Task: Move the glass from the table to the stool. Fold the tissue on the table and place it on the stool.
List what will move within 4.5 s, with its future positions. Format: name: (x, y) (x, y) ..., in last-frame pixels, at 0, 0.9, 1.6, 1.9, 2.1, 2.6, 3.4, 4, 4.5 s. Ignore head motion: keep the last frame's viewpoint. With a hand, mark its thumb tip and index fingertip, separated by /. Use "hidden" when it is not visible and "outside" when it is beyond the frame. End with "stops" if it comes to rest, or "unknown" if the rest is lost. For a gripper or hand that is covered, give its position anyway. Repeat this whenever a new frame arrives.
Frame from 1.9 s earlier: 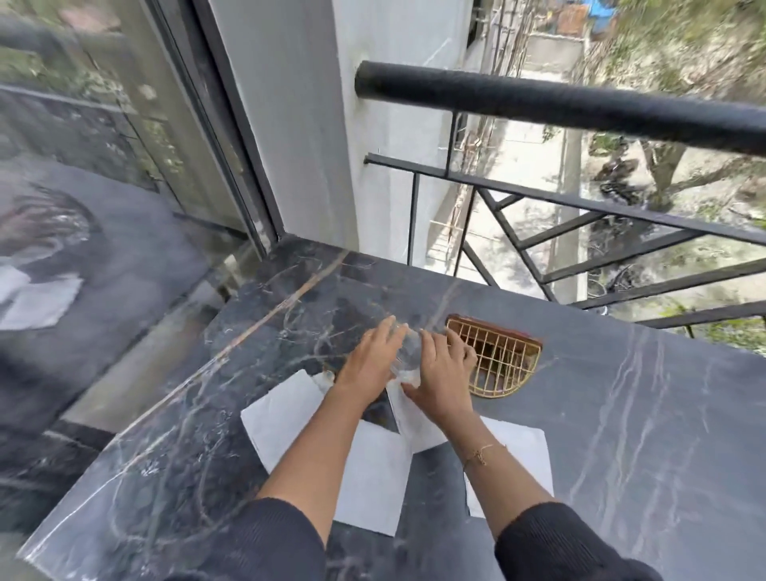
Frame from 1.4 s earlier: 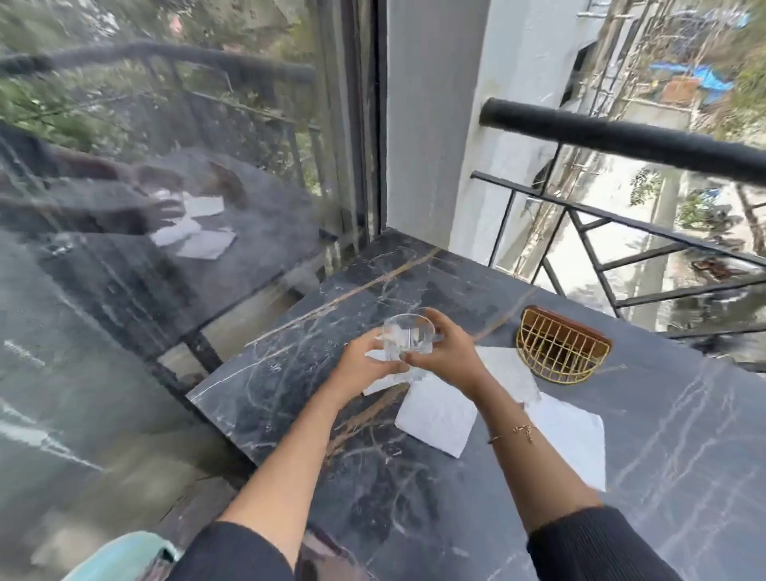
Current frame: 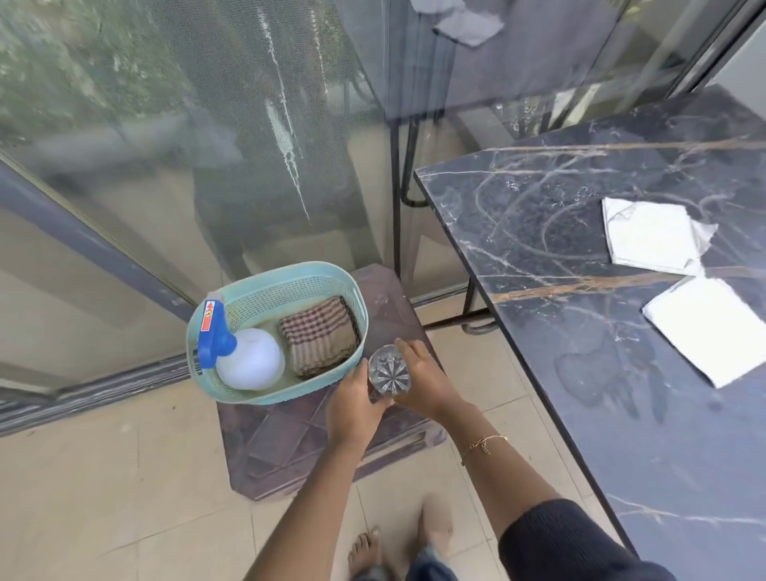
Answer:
white paper tissue: (655, 236) (655, 236) (659, 217) (654, 167) (726, 149) (751, 164) outside (749, 197) (728, 199)
white paper tissue: (709, 328) (709, 328) (709, 328) (709, 328) (709, 328) (709, 328) (709, 328) (709, 328) outside
left hand: (394, 395)/(370, 357) (565, 219)/(551, 203) (598, 223)/(595, 233) (668, 174)/(686, 202) (723, 159)/(732, 188) (729, 148)/(763, 129) (738, 153)/outside (725, 163)/outside (694, 181)/(739, 168)
right hand: (389, 399)/(398, 337) (630, 267)/(626, 251) (646, 236)/(637, 239) (679, 183)/(669, 194) (726, 165)/(706, 192) outside outside outside outside

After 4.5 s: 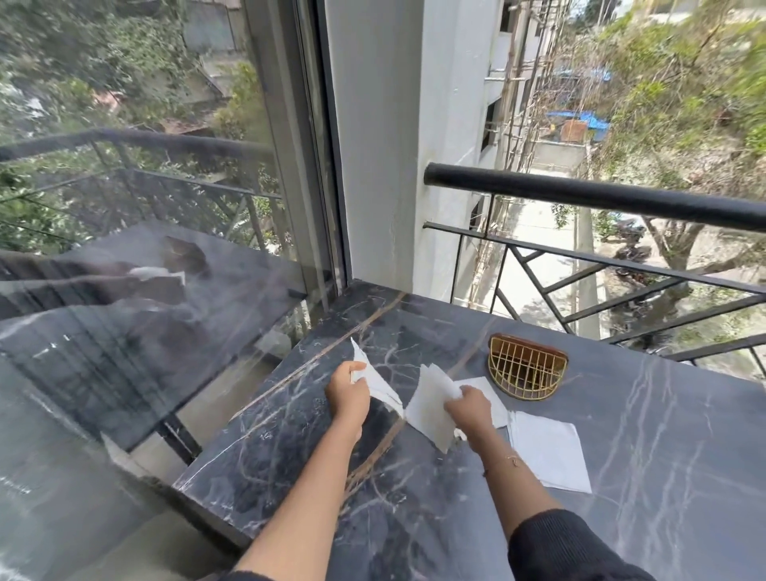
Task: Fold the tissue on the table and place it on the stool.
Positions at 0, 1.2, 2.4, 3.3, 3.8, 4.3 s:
white paper tissue: (377, 382) (384, 389) (427, 374) (479, 397) (479, 398) (434, 374)
white paper tissue: (488, 399) (468, 402) hidden hidden hidden hidden
white paper tissue: (549, 452) (549, 452) (549, 452) (549, 452) (530, 405) hidden
left hand: (352, 388)/(366, 369) (366, 388)/(372, 367) (397, 365)/(408, 376) (454, 382)/(448, 370) (456, 388)/(459, 379) (424, 393)/(437, 409)
right hand: (451, 406)/(452, 399) (453, 408)/(457, 400) (452, 376)/(445, 367) (586, 470)/(589, 464) (555, 397)/(547, 395) (442, 391)/(438, 395)

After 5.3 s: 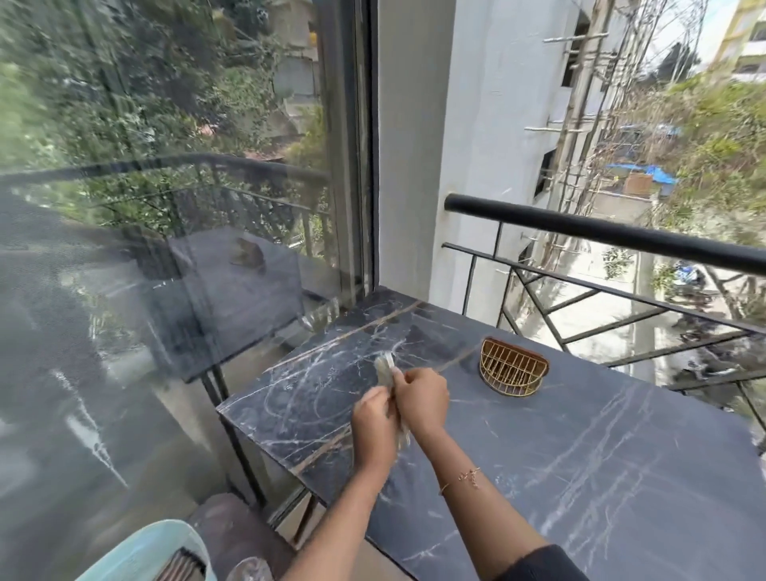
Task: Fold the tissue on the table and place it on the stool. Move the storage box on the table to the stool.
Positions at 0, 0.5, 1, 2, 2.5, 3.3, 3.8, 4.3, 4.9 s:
white paper tissue: (387, 374) (361, 493) outside outside outside hidden hidden hidden outside
gold wire holder box with wooden base: (513, 367) (513, 367) (513, 367) (513, 367) (513, 367) (513, 367) (508, 373) (473, 374) outside
left hand: (388, 398)/(398, 414) (343, 499)/(351, 483) outside outside outside (451, 361)/(449, 357) (472, 352)/(476, 343) (438, 367)/(441, 370) outside
right hand: (395, 368)/(403, 399) (365, 451)/(378, 488) outside outside outside (513, 360)/(510, 358) (544, 375)/(543, 369) (506, 371)/(503, 376) (256, 549)/(253, 557)

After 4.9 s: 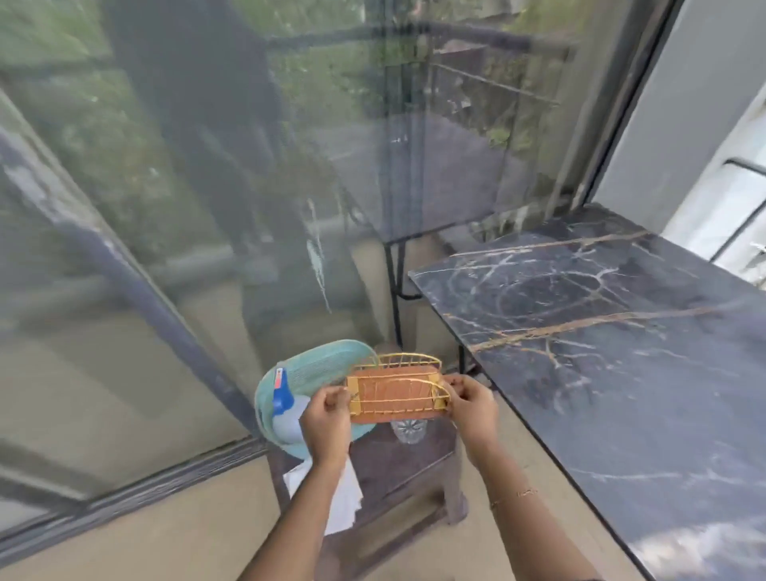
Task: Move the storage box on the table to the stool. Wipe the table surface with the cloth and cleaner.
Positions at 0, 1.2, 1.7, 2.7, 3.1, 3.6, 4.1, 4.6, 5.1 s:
gold wire holder box with wooden base: (396, 391) (326, 477) (326, 477) (326, 477) (326, 477) hidden hidden hidden hidden
white spray bottle with blue nozzle: (288, 411) (288, 411) (294, 410) (297, 366) (384, 310) (749, 368) outside outside outside
brown checkered cloth: (341, 399) (341, 399) (336, 403) (348, 354) (456, 291) outside outside outside outside
left hand: (344, 392)/(349, 397) (278, 459)/(266, 444) (300, 415)/(276, 387) (304, 343)/(300, 325) (410, 255)/(405, 258) outside outside outside outside
right hand: (439, 386)/(436, 390) (377, 425)/(375, 426) (346, 382)/(339, 385) (342, 350)/(346, 349) (462, 289)/(455, 282) outside outside outside outside

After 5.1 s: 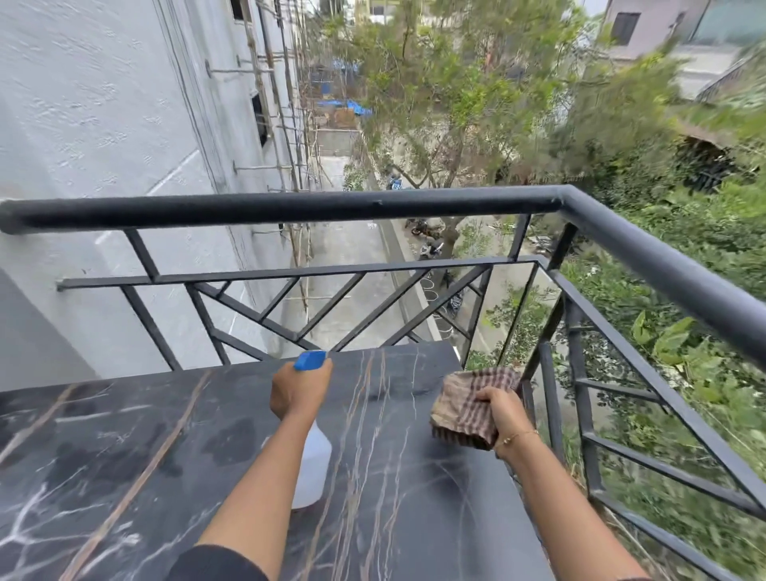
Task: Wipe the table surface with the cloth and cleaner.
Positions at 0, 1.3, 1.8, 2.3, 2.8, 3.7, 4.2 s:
white spray bottle with blue nozzle: (309, 449) (293, 409) (289, 414) (293, 419) (296, 423) (299, 423) (331, 451)
brown checkered cloth: (472, 407) (432, 355) (360, 376) (438, 385) (334, 387) (349, 400) (519, 415)
left hand: (325, 355)/(315, 374) (299, 326)/(289, 341) (292, 330)/(289, 344) (298, 333)/(295, 351) (303, 337)/(299, 350) (311, 343)/(305, 354) (391, 384)/(376, 383)
right hand: (475, 401)/(473, 392) (403, 357)/(416, 333) (335, 392)/(331, 370) (408, 389)/(423, 364) (312, 405)/(307, 381) (333, 419)/(320, 392) (523, 430)/(520, 398)

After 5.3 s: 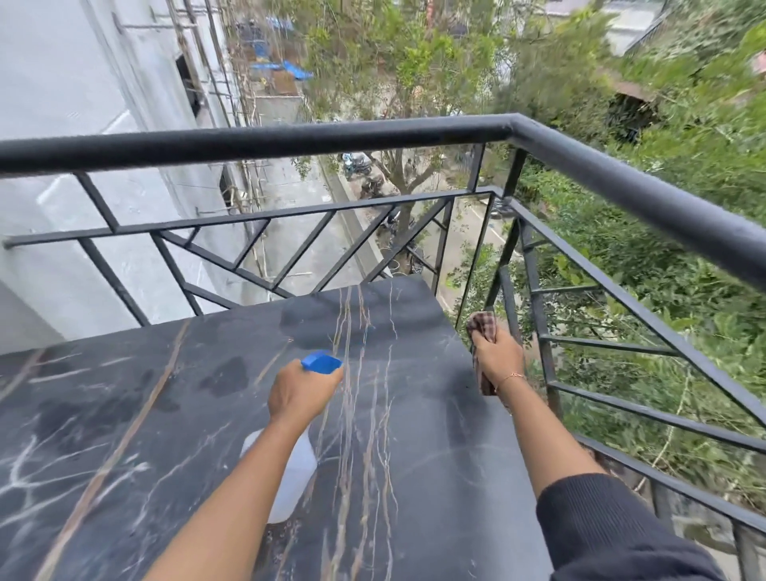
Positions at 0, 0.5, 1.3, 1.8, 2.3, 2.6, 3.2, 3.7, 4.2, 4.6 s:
white spray bottle with blue nozzle: (291, 461) (249, 461) (244, 442) (246, 439) (247, 439) (253, 442) (260, 446) (399, 539) outside outside
brown checkered cloth: (483, 345) (466, 370) (313, 354) (431, 348) (397, 364) (308, 391) (524, 395) (559, 409) (562, 428) (538, 441)
left hand: (339, 366)/(325, 376) (281, 358)/(268, 377) (267, 342)/(254, 358) (266, 338)/(258, 358) (269, 338)/(261, 357) (283, 338)/(271, 359) (308, 345)/(291, 365) (458, 423)/(435, 429) (436, 459)/(417, 468) (350, 504)/(334, 557)
right hand: (472, 333)/(478, 331) (451, 378)/(478, 351) (303, 368)/(310, 333) (424, 360)/(435, 333) (388, 377)/(404, 346) (301, 408)/(299, 369) (518, 398)/(534, 379) (547, 398)/(553, 393) (554, 417)/(554, 407) (532, 429)/(534, 414)

